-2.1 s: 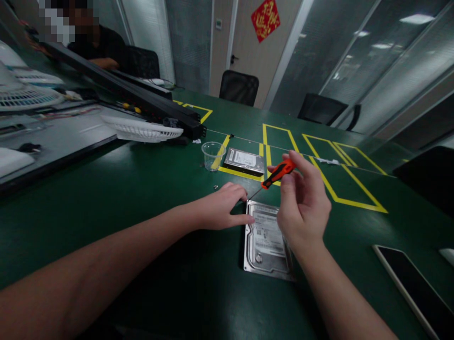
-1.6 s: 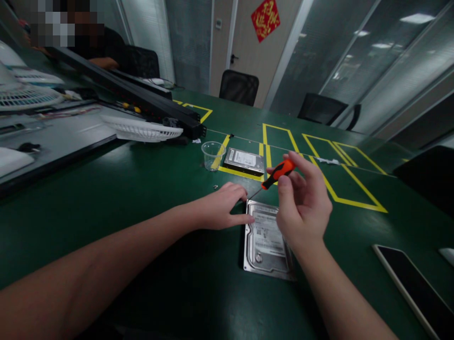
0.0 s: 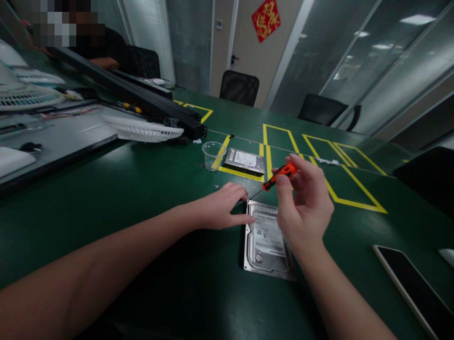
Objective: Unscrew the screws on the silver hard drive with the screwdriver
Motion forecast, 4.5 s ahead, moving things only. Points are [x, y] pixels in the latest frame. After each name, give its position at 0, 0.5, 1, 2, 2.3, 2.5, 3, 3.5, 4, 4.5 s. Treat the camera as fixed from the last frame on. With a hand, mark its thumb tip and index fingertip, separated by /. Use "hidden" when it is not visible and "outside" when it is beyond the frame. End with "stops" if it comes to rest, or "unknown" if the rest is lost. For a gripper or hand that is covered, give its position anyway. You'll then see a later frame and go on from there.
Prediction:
right hand: [280, 181]/[290, 157] [279, 179]/[295, 162] [290, 180]/[291, 155] [278, 183]/[291, 156] [277, 183]/[289, 154] [276, 182]/[293, 156] [280, 182]/[290, 156] [274, 182]/[290, 158] [284, 182]/[292, 152] [289, 182]/[294, 152]

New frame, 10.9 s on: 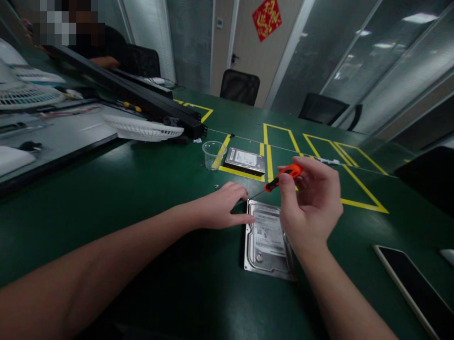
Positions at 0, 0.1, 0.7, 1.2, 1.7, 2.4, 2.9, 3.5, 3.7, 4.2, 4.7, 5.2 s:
right hand: [282, 180]/[296, 159] [280, 180]/[293, 158] [286, 181]/[293, 158] [292, 180]/[297, 160] [298, 180]/[290, 158] [285, 180]/[293, 160] [292, 179]/[293, 158] [286, 181]/[293, 159] [283, 181]/[292, 159] [293, 181]/[297, 161] [297, 180]/[294, 157] [300, 182]/[295, 161]

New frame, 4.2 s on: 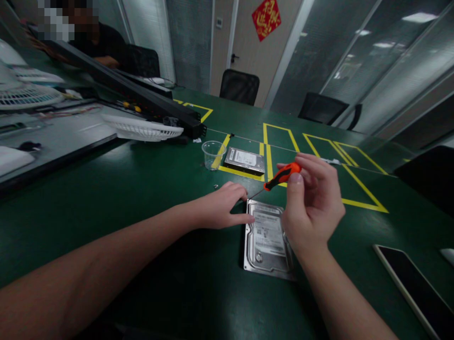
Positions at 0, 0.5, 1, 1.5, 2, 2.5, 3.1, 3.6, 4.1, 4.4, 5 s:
right hand: [292, 180]/[297, 161] [296, 180]/[293, 157] [299, 182]/[295, 161] [294, 180]/[294, 158] [295, 180]/[295, 159] [287, 180]/[294, 158] [290, 181]/[293, 160] [293, 180]/[292, 159] [285, 181]/[296, 164] [280, 182]/[293, 156] [285, 181]/[294, 161]

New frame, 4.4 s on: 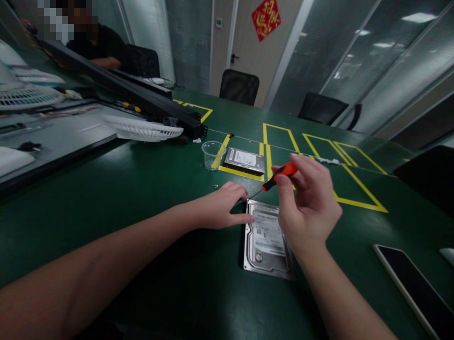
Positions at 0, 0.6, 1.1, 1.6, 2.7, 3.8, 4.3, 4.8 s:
right hand: [280, 182]/[292, 156] [284, 181]/[294, 161] [288, 180]/[293, 162] [295, 180]/[293, 157] [294, 179]/[294, 159] [289, 179]/[293, 163] [284, 180]/[293, 158] [288, 180]/[295, 162]

